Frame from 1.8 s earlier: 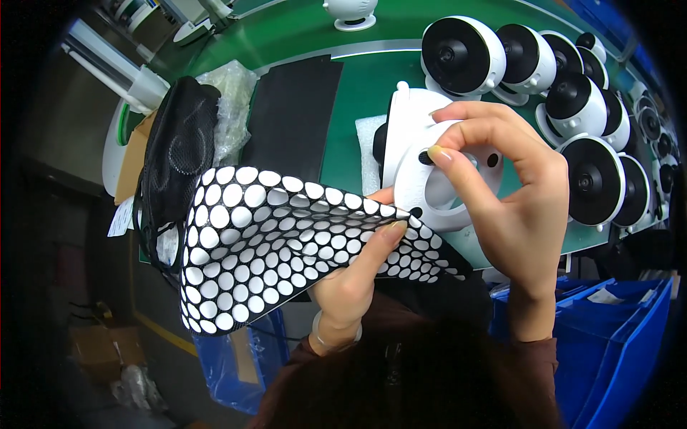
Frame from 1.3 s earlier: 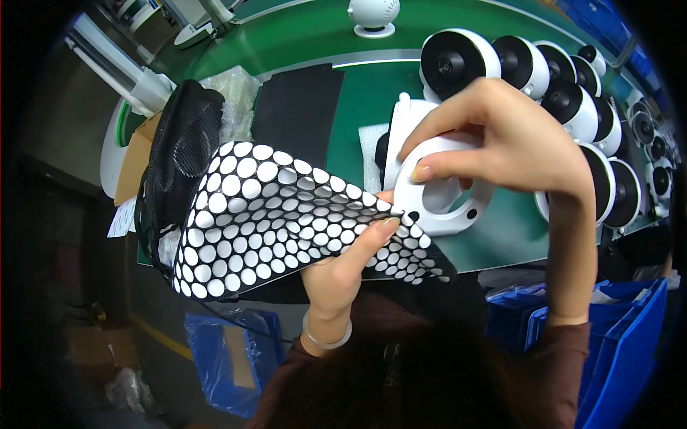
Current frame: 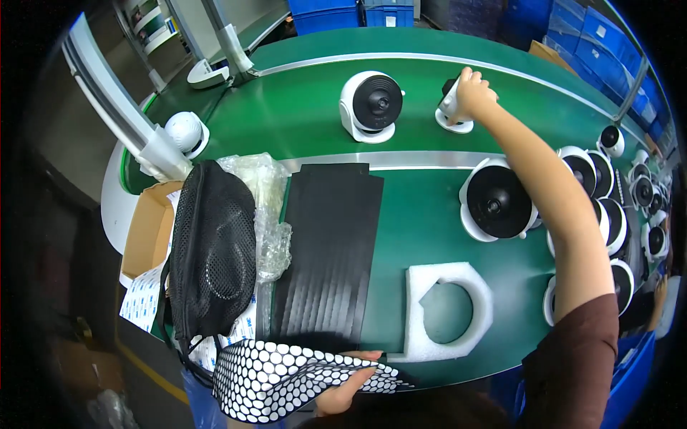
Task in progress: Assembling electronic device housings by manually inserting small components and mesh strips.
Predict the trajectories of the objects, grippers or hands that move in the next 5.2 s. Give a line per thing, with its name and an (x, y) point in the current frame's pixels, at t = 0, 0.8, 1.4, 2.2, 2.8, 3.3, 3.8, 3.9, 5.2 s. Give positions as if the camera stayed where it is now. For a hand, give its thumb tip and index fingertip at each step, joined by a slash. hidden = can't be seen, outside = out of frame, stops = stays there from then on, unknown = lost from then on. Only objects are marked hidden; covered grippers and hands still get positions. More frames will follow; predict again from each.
black sheet with white adhesive dots: (290, 378) (354, 380) (333, 411) outside outside outside outside outside (328, 402)
white round camera housing with ring base: (455, 105) (456, 324) (458, 313) (458, 313) (458, 313) (458, 313) (458, 313) (458, 313) (464, 322)
small black round pad: hidden hidden hidden hidden hidden (448, 389) (436, 385) (436, 386) (436, 359)
left hand: (370, 364)/(378, 349) (439, 383)/(430, 342) (391, 392)/(388, 369) (429, 392)/(439, 382) (433, 387)/(438, 383) (423, 388)/(425, 382) (417, 382)/(400, 361) (416, 382)/(399, 361) (419, 378)/(419, 358)
right hand: (460, 120)/(476, 73) (479, 272)/(476, 244) (501, 353)/(529, 312) (464, 393)/(469, 381) (463, 387)/(466, 383) (457, 388)/(464, 389) (449, 382)/(455, 383) (450, 383)/(455, 383) (455, 355)/(456, 354)

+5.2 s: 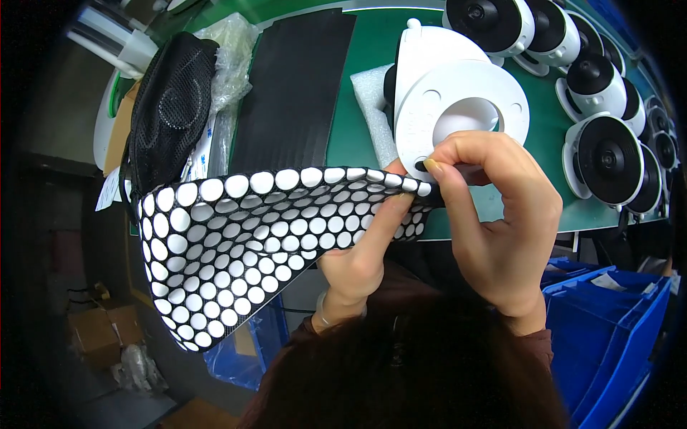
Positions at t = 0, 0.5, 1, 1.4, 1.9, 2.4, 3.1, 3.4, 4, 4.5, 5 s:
black sheet with white adhesive dots: (258, 238) (253, 243) (261, 304) (273, 318) (288, 307) (261, 247) (264, 232) (268, 328) (270, 305) (261, 277) (247, 253)
small black round pad: hidden hidden hidden hidden (463, 220) (497, 169) (485, 164) (498, 162) stops
small black round pad: hidden hidden hidden hidden hidden hidden hidden hidden hidden (464, 216) (543, 125)
left hand: (400, 205)/(395, 164) (381, 208)/(375, 171) (406, 249)/(408, 223) (419, 240)/(432, 215) (432, 234)/(420, 205) (388, 201)/(352, 166) (394, 201)/(375, 163) (374, 256)/(393, 237) (412, 243)/(403, 227) (396, 221)/(362, 187) (378, 198)/(345, 168)
right hand: (453, 166)/(454, 158) (472, 161)/(472, 150) (462, 246)/(467, 223) (474, 238)/(487, 220) (479, 228)/(485, 214) (509, 171)/(510, 161) (503, 163)/(510, 144) (470, 250)/(478, 221) (478, 250)/(495, 243) (481, 225)/(493, 217) (560, 130)/(556, 121)

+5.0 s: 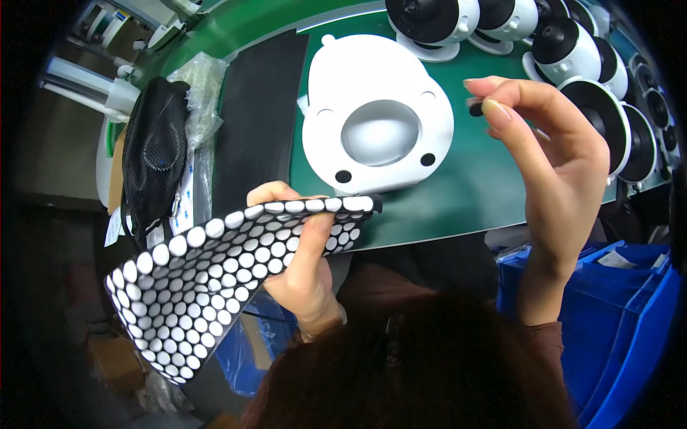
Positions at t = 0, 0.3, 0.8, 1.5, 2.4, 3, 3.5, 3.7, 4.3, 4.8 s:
black sheet with white adhesive dots: (215, 273) (225, 245) (222, 253) (224, 251) (221, 248) (220, 245) (219, 246) (221, 243) (226, 260) (336, 232)
small black round pad: (476, 108) (440, 107) (425, 101) (427, 105) (428, 105) (427, 103) stops
left hand: (323, 214)/(289, 191) (339, 208)/(325, 178) (347, 204)/(329, 183) (350, 204)/(330, 181) (349, 207)/(320, 183) (347, 206)/(318, 184) (345, 209)/(318, 181) (348, 209)/(312, 179) (343, 209)/(307, 169) (223, 358)/(262, 245)
right hand: (496, 109)/(492, 100) (459, 107)/(458, 100) (446, 102)/(450, 96) (451, 105)/(456, 97) (451, 104)/(456, 94) (452, 101)/(457, 93) (450, 103)/(454, 96) (450, 102)/(455, 95) (469, 84)/(448, 69) (470, 280)/(471, 264)

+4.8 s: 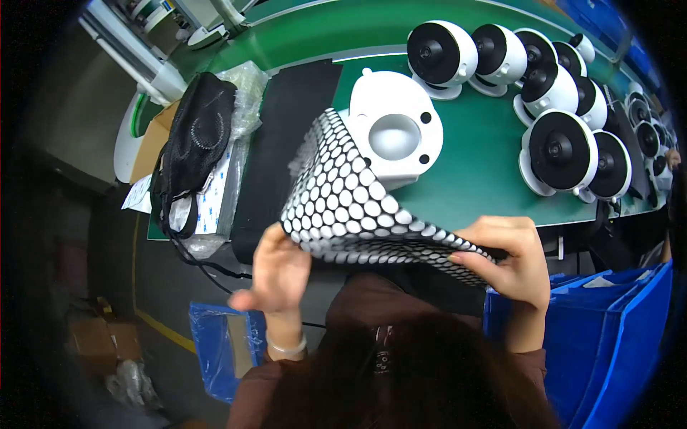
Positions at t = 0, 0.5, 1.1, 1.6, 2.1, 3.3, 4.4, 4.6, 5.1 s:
black sheet with white adhesive dots: (354, 209) (372, 260) (418, 256) (412, 250) (410, 271) (398, 243) (385, 210) (383, 207) (388, 211)
small black round pad: hidden hidden hidden hidden hidden (391, 211) (381, 126) stops
left hand: (231, 307)/(292, 213) (348, 302)/(348, 235) (400, 249)/(401, 230) (394, 223)/(398, 207) (389, 238)/(386, 230) (374, 217)/(380, 200) (372, 171)/(373, 161) stops
right hand: (456, 258)/(457, 243) (429, 306)/(407, 242) (425, 262)/(434, 220) (432, 235)/(431, 212) (440, 260)/(448, 242) (418, 216)/(419, 201) (399, 124)/(399, 113) stops

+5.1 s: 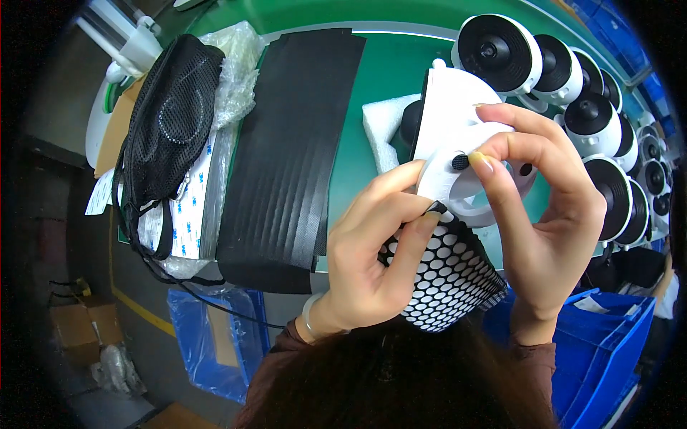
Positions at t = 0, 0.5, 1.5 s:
black sheet with white adhesive dots: (447, 273) (439, 274) (423, 274)
white round camera housing with ring base: (464, 143) (472, 147) (486, 156)
small black round pad: (459, 162) (464, 136) (471, 92)

